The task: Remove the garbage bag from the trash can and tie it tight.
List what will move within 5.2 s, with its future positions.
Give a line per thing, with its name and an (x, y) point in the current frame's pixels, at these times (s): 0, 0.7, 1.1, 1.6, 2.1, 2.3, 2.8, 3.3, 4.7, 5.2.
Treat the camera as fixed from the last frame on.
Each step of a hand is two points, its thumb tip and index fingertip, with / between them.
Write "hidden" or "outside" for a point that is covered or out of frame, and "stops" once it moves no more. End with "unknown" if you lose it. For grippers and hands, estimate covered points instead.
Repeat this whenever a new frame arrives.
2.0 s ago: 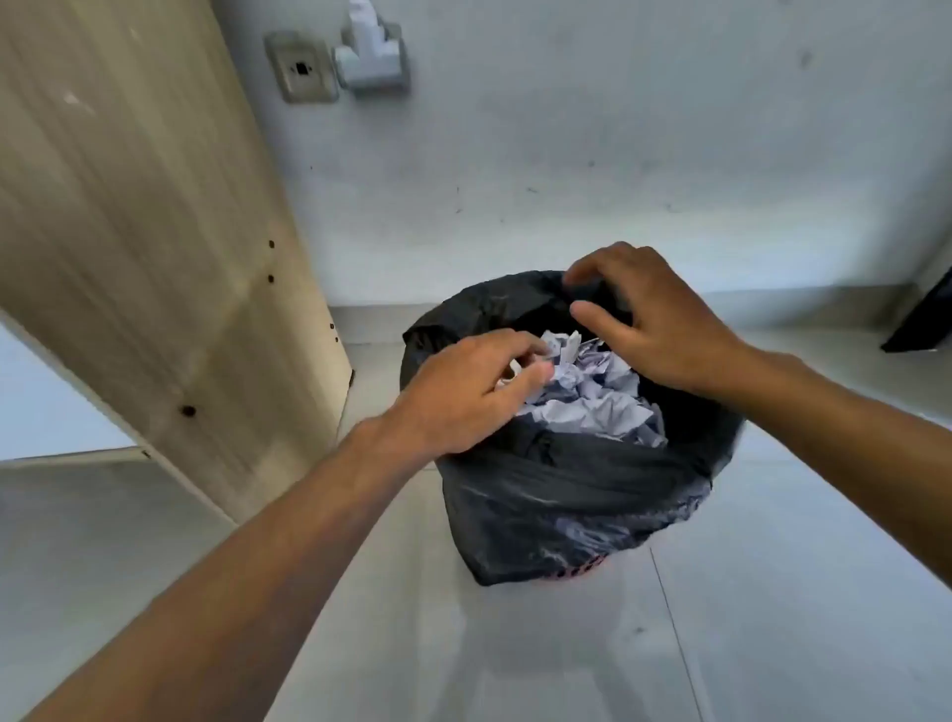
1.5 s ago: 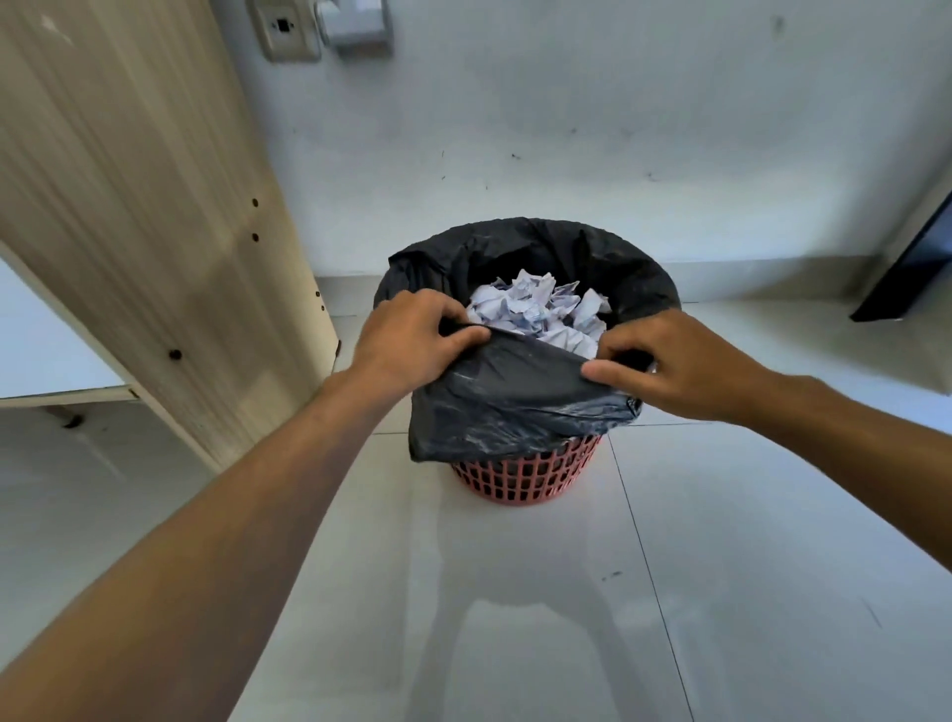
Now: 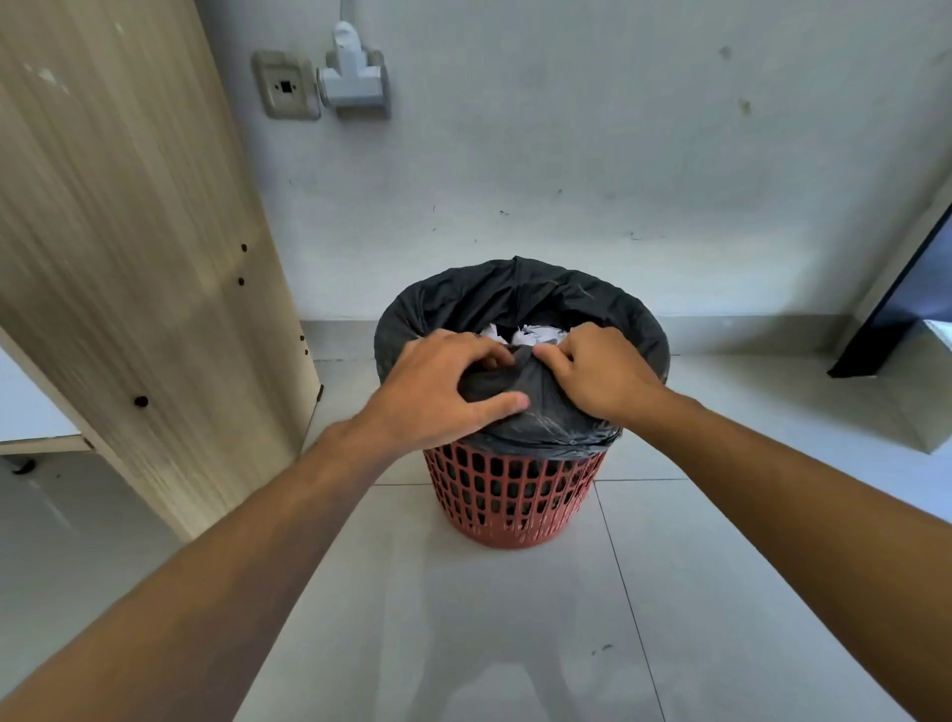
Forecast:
red plastic mesh trash can: (513, 476) (508, 488) (494, 486) (494, 486) (505, 483) (503, 485) (508, 484) (498, 482) (501, 471) (494, 466)
left hand: (531, 391)/(515, 365) (512, 397)/(486, 362) (458, 361)/(436, 326) (498, 385)/(478, 392) (472, 367)/(474, 368) (465, 357)/(465, 359) (481, 361)/(460, 368) (498, 374)/(485, 345) (447, 342)/(394, 313) (424, 329)/(390, 303)
right hand: (532, 337)/(575, 377) (535, 340)/(576, 377) (540, 362)/(583, 403) (513, 412)/(560, 413) (501, 357)/(550, 391) (530, 388)/(563, 408) (530, 390)/(564, 405) (524, 385)/(530, 403) (534, 318)/(563, 365) (521, 397)/(528, 396)

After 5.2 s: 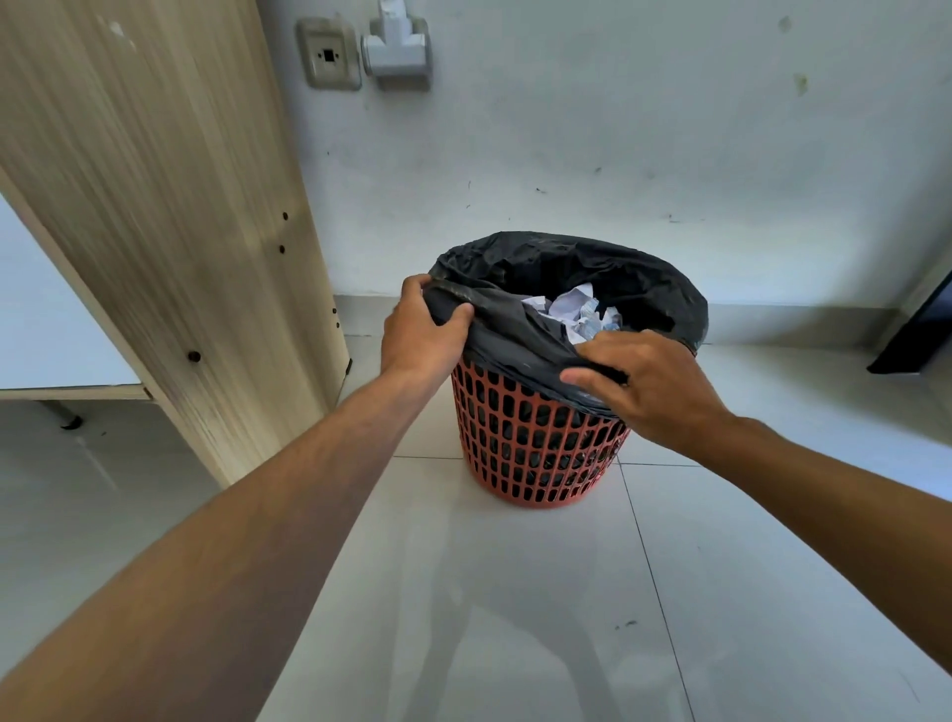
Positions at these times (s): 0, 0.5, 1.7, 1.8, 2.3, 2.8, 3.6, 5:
black garbage bag: (562, 320) (572, 307) (547, 339) (547, 332) (553, 347) (559, 339) (548, 348) (547, 324)
red plastic mesh trash can: (538, 432) (541, 413) (519, 449) (524, 455) (530, 486) stops
left hand: (467, 298)/(432, 271) (475, 309)/(430, 283) (427, 342)/(445, 292) (415, 342)/(447, 294) (419, 240)/(431, 256) (433, 262)/(443, 217) (460, 249)/(481, 247) (425, 213)/(417, 202)
right hand: (566, 367)/(570, 368) (606, 278)/(630, 321) (620, 405)/(581, 363) (642, 326)/(590, 322) (586, 311)/(556, 245) (717, 298)/(690, 255) (641, 275)/(614, 266) (653, 194)/(641, 195)

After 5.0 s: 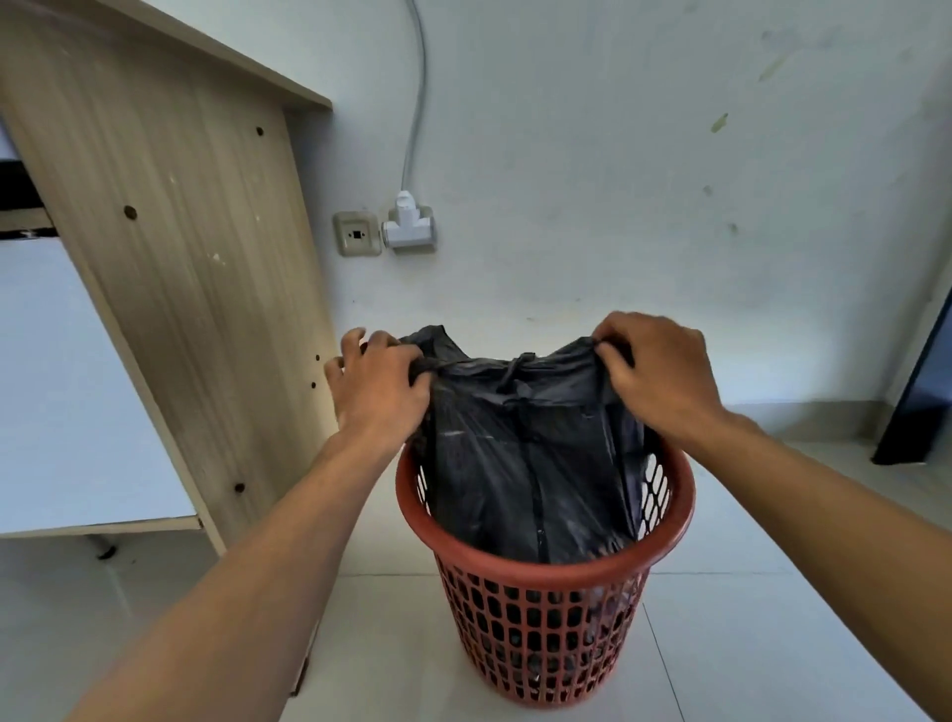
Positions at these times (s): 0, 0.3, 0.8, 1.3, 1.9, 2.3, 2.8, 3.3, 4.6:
black garbage bag: (533, 447) (528, 441) (529, 474) (569, 336) (532, 348) (532, 331) (511, 284) (522, 299) (511, 246)
left hand: (429, 364)/(423, 353) (429, 325)/(441, 322) (453, 394)/(453, 377) (436, 342)/(477, 304) (461, 363)/(438, 340) (436, 335)/(446, 323) (420, 266)/(433, 253) (469, 308)/(460, 277) (381, 230)/(387, 244)
right hand: (603, 342)/(595, 342) (569, 337)/(572, 328) (562, 399)/(575, 385) (672, 313)/(653, 290) (500, 406)/(507, 318) (552, 343)/(527, 329) (520, 306)/(509, 291) (506, 311)/(525, 290) (542, 231)/(546, 281)

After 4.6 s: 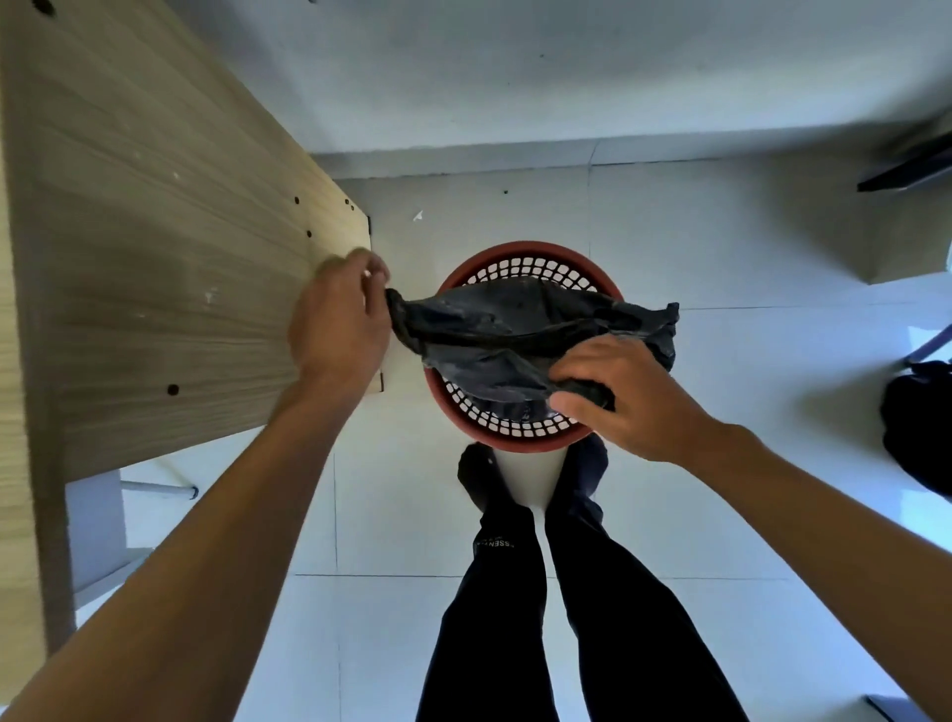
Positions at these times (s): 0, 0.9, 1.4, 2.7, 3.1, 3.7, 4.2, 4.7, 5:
black garbage bag: (521, 342) (584, 368) (582, 380) (553, 361) (556, 346) (546, 341) (557, 359) (532, 354) (519, 349)
left hand: (374, 268)/(382, 274) (569, 341)/(574, 291) (585, 267)/(586, 262) (528, 335)/(538, 332) (583, 378)/(535, 292) (577, 368)/(572, 352) (520, 413)/(467, 359) (449, 385)/(446, 360) (412, 331)/(408, 326)
right hand: (547, 392)/(546, 386) (730, 345)/(737, 328) (713, 335)/(702, 324) (638, 313)/(625, 315) (618, 292)/(611, 302) (632, 330)/(604, 326) (668, 289)/(640, 324) (617, 325)/(605, 323) (614, 325)/(606, 320)

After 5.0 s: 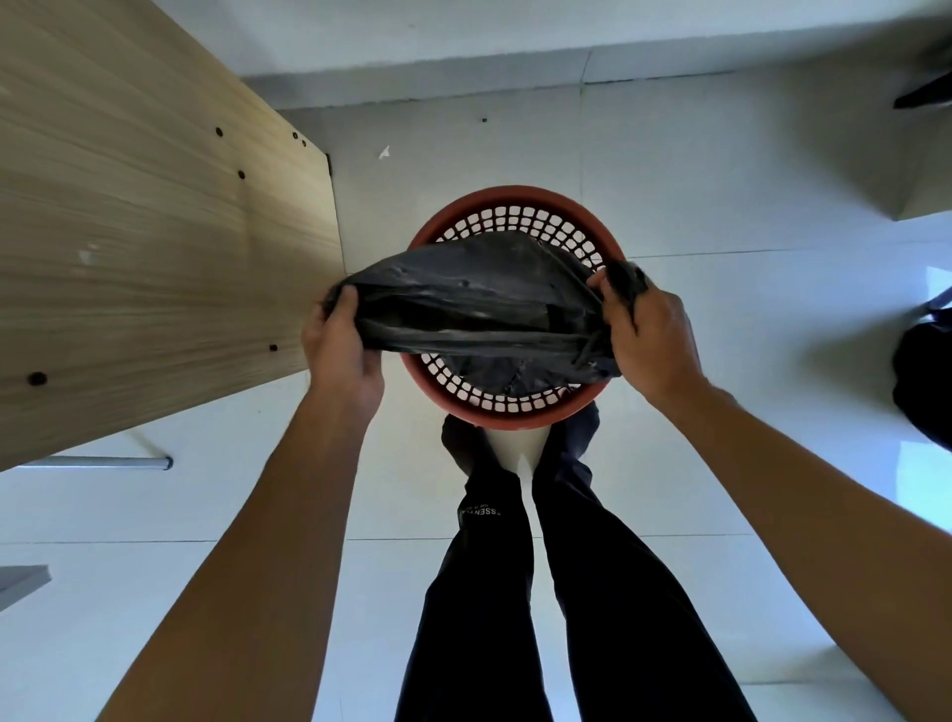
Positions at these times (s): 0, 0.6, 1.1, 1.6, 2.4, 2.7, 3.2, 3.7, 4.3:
black garbage bag: (491, 310) (501, 309) (513, 301) (519, 306) (514, 314) (503, 314) (523, 309) (527, 308) (495, 308)
left hand: (361, 291)/(358, 285) (411, 282)/(344, 283) (450, 215)/(453, 206) (430, 218)/(447, 240) (470, 255)/(459, 246) (397, 254)/(400, 253) (468, 275)/(431, 253) (440, 255)/(453, 242) (420, 279)/(398, 245)
right hand: (604, 278)/(595, 272) (606, 344)/(572, 306) (561, 342)/(566, 306) (641, 258)/(620, 286) (571, 307)/(568, 283) (572, 293)/(570, 271) (586, 325)/(610, 313) (601, 251)/(586, 244) (573, 255)/(568, 250)

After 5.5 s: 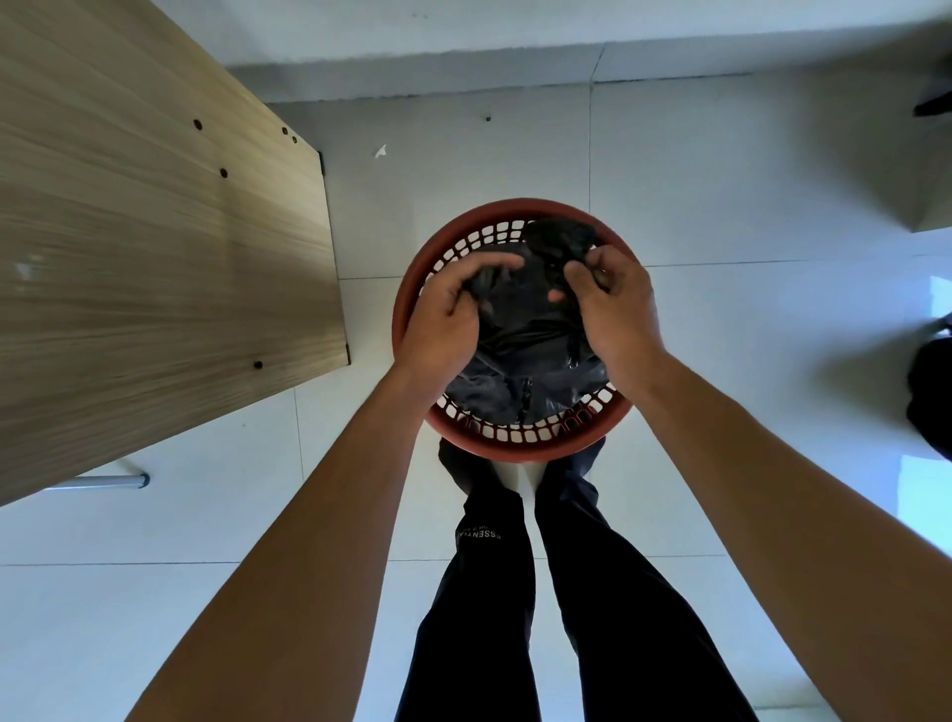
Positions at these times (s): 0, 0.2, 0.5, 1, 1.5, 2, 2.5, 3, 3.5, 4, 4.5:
black garbage bag: (524, 327) (522, 330) (519, 343) (518, 343) (520, 342) (522, 344) (524, 345) (512, 341) (503, 335) (506, 333) (518, 337)
left hand: (469, 283)/(514, 258) (501, 293)/(485, 272) (518, 317)/(525, 293) (527, 306)/(528, 269) (521, 293)/(521, 276) (518, 357)/(509, 285) (503, 318)/(522, 280) (505, 301)/(506, 285) (485, 290)/(481, 288) (432, 295)/(437, 288) (508, 330)/(460, 345)
right hand: (576, 256)/(565, 263) (543, 268)/(551, 273) (522, 321)/(511, 312) (552, 269)/(537, 276) (534, 284)/(512, 278) (534, 276)/(523, 270) (501, 286)/(511, 332) (496, 332)/(502, 336) (558, 284)/(533, 285) (617, 278)/(580, 285) (527, 347)/(561, 324)

